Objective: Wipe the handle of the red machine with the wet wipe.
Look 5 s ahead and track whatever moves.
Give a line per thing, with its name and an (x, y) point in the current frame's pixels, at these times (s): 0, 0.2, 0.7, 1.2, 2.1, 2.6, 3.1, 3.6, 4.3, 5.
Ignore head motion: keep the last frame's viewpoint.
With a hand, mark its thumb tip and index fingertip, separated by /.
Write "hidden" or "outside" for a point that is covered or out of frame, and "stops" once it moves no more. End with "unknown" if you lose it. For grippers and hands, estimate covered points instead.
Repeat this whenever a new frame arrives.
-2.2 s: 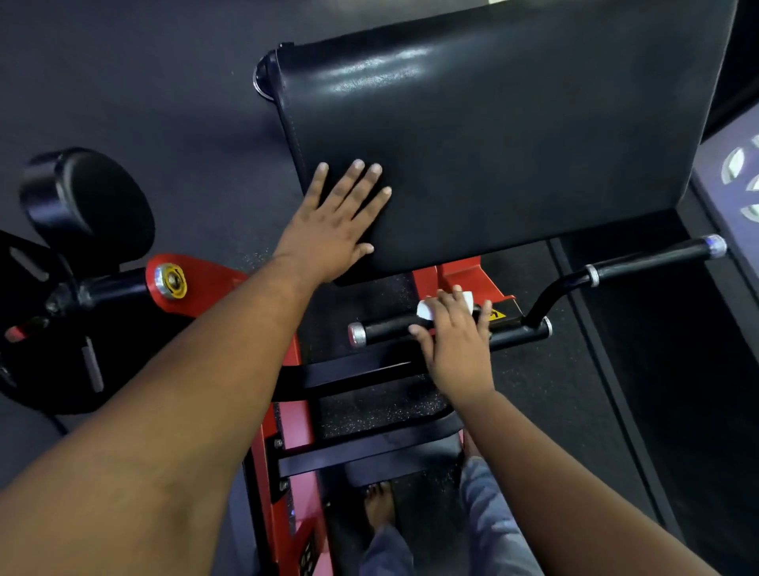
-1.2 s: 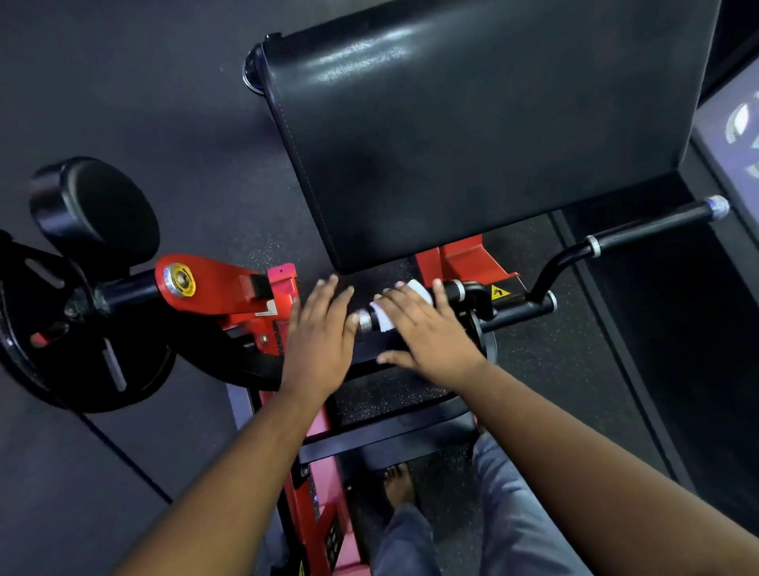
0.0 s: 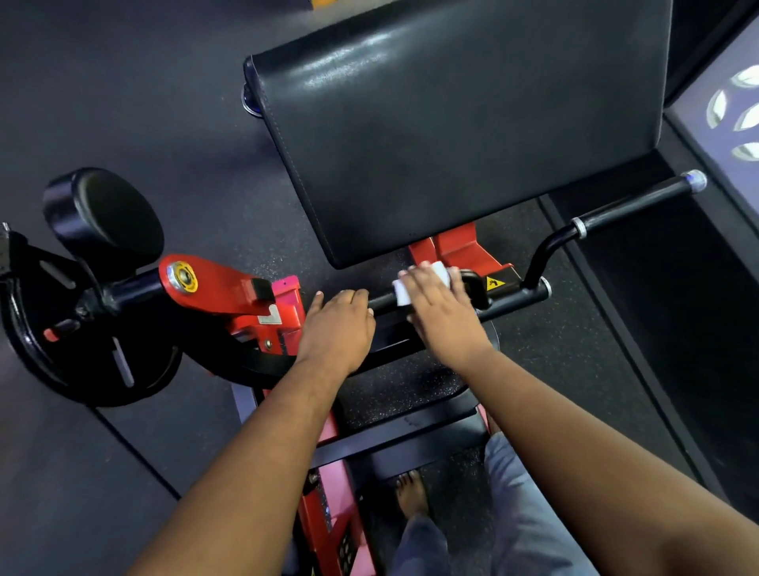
white wet wipe: (421, 283) (406, 293) (434, 280) (398, 295) (429, 299) (411, 312) (398, 293) (407, 284) (403, 304) (335, 551)
left hand: (366, 307)/(362, 289) (368, 307)/(361, 279) (368, 313)/(362, 292) (368, 315)/(361, 295) (377, 311)/(372, 279) (376, 312)/(371, 279) (350, 320)/(355, 281) (356, 315)/(357, 281) (361, 327)/(353, 281) outside/(269, 521)
right hand: (416, 313)/(410, 271) (392, 328)/(395, 285) (427, 296)/(425, 270) (395, 321)/(384, 285) (463, 268)/(425, 263) (416, 301)/(407, 305) (384, 322)/(382, 289) (389, 285)/(413, 287) (418, 320)/(397, 304) (329, 550)/(329, 541)

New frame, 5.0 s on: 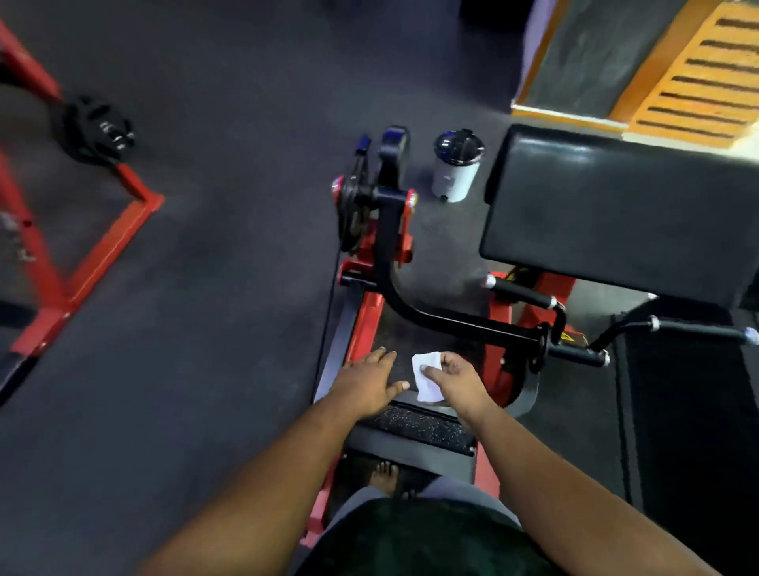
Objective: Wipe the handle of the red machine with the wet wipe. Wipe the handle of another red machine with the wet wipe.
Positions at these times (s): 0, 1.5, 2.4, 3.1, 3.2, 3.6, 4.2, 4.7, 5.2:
white wet wipe: (427, 376) outside outside outside outside outside outside outside outside
left hand: (406, 381)/(391, 346) outside outside outside outside outside outside outside outside
right hand: (425, 373)/(425, 370) outside outside outside outside outside outside outside outside

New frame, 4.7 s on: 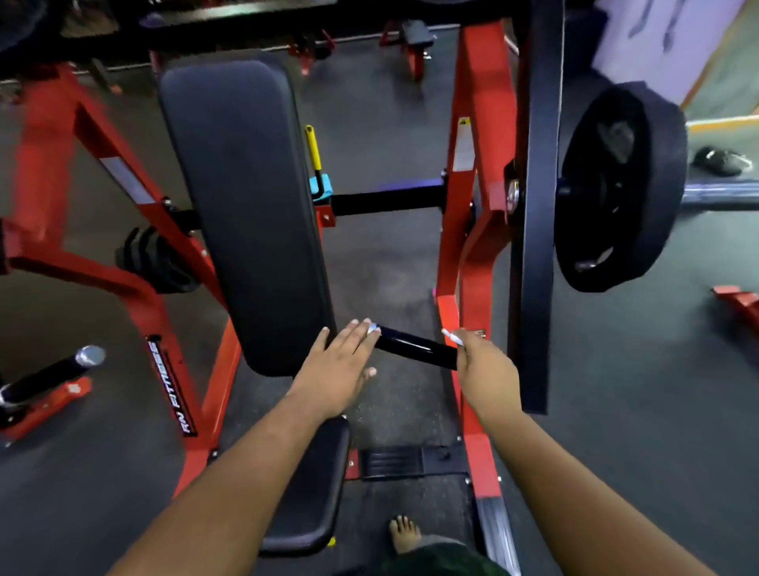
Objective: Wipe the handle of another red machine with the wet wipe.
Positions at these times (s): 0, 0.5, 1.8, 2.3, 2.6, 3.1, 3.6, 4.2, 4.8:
white wet wipe: (453, 338) (436, 350) (397, 339) (433, 344) (413, 338) (394, 338) (400, 339) (399, 339) (390, 345)
left hand: (372, 366)/(373, 325) (356, 360)/(375, 322) (357, 369)/(378, 322) stops
right hand: (466, 348)/(454, 334) (436, 370)/(433, 344) (397, 367)/(393, 334) (434, 359)/(437, 341) (422, 351)/(415, 327) (404, 355)/(397, 328) (401, 355)/(397, 328) (397, 357)/(395, 330) (391, 372)/(388, 339)

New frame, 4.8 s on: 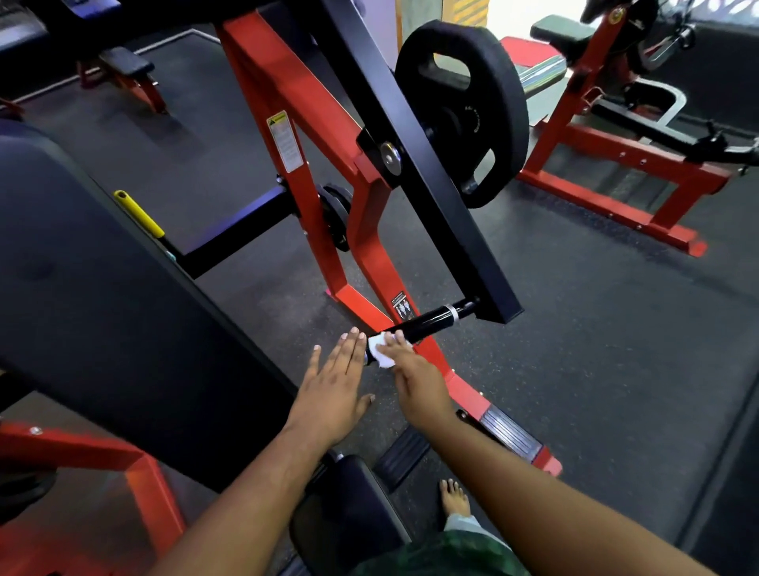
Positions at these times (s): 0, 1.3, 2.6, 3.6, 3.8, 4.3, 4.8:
white wet wipe: (384, 349) (370, 346) (425, 320) (418, 358) (433, 319) (421, 316) (423, 310)
right hand: (403, 371)/(379, 345) (389, 356)/(367, 335) (432, 339)/(418, 314) (422, 364)/(414, 350) (435, 340)/(434, 319) (434, 325)/(421, 301) (441, 317)/(425, 308)

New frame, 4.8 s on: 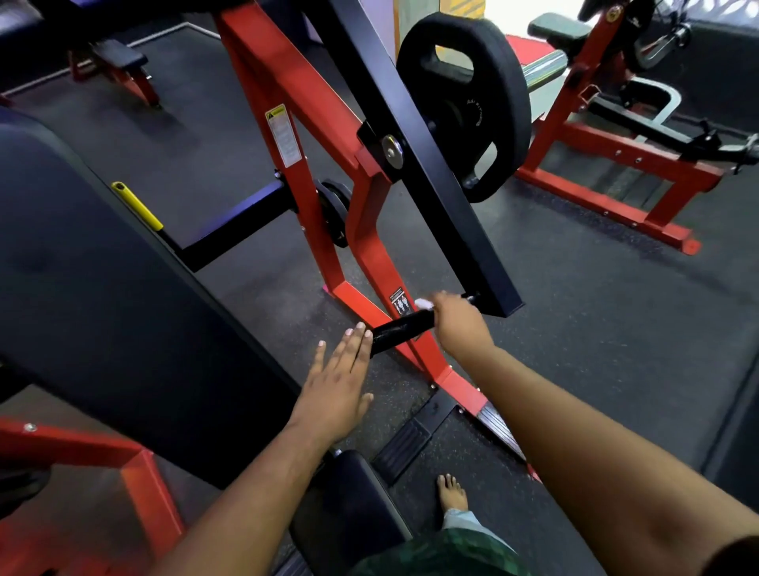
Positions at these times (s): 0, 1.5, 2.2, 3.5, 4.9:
white wet wipe: (425, 304) (394, 344) (417, 315) (407, 341) (424, 313)
left hand: (372, 390)/(362, 328) (362, 392)/(354, 332) (368, 382)/(362, 325) (380, 347)/(365, 334) (368, 355)/(355, 319)
right hand: (442, 310)/(427, 302) (409, 352)/(395, 326) (428, 329)/(412, 308) (419, 349)/(408, 323) (439, 328)/(426, 304)

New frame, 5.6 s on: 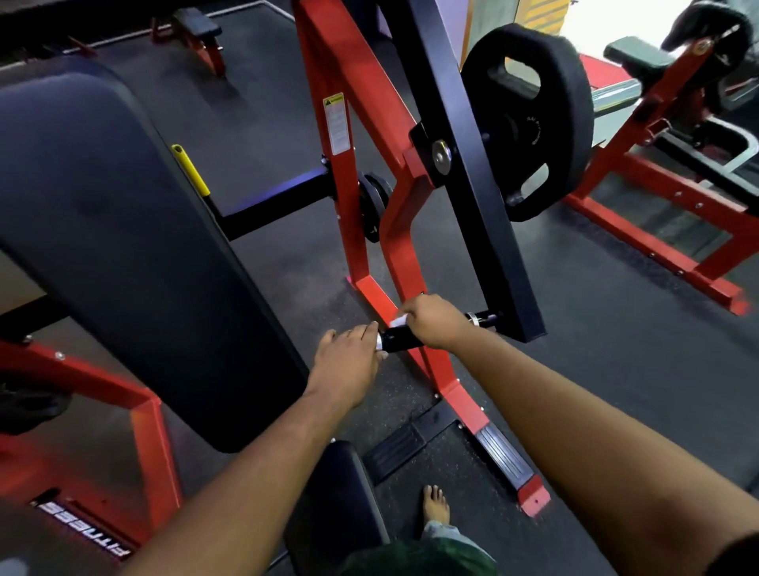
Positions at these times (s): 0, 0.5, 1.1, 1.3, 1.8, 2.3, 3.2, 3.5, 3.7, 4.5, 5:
white wet wipe: (398, 322) (384, 323) (393, 337) (450, 312) (450, 368) (395, 375) (413, 322) (452, 309) (428, 321) (289, 477) outside
left hand: (383, 347)/(373, 317) (378, 351)/(363, 308) (379, 344)/(378, 317) (379, 345)/(377, 315) (381, 347)/(378, 316) (379, 347)/(378, 315) (379, 350)/(376, 317) (375, 359)/(372, 318) (378, 362)/(371, 318) (266, 524)/(246, 467) outside
right hand: (407, 320)/(401, 325) (392, 325)/(382, 330) (400, 358)/(386, 330) (457, 334)/(449, 306) (455, 369)/(457, 354) (398, 378)/(390, 371) (423, 341)/(416, 321) (464, 335)/(457, 309) (441, 336)/(427, 322) (305, 482)/(287, 471) outside

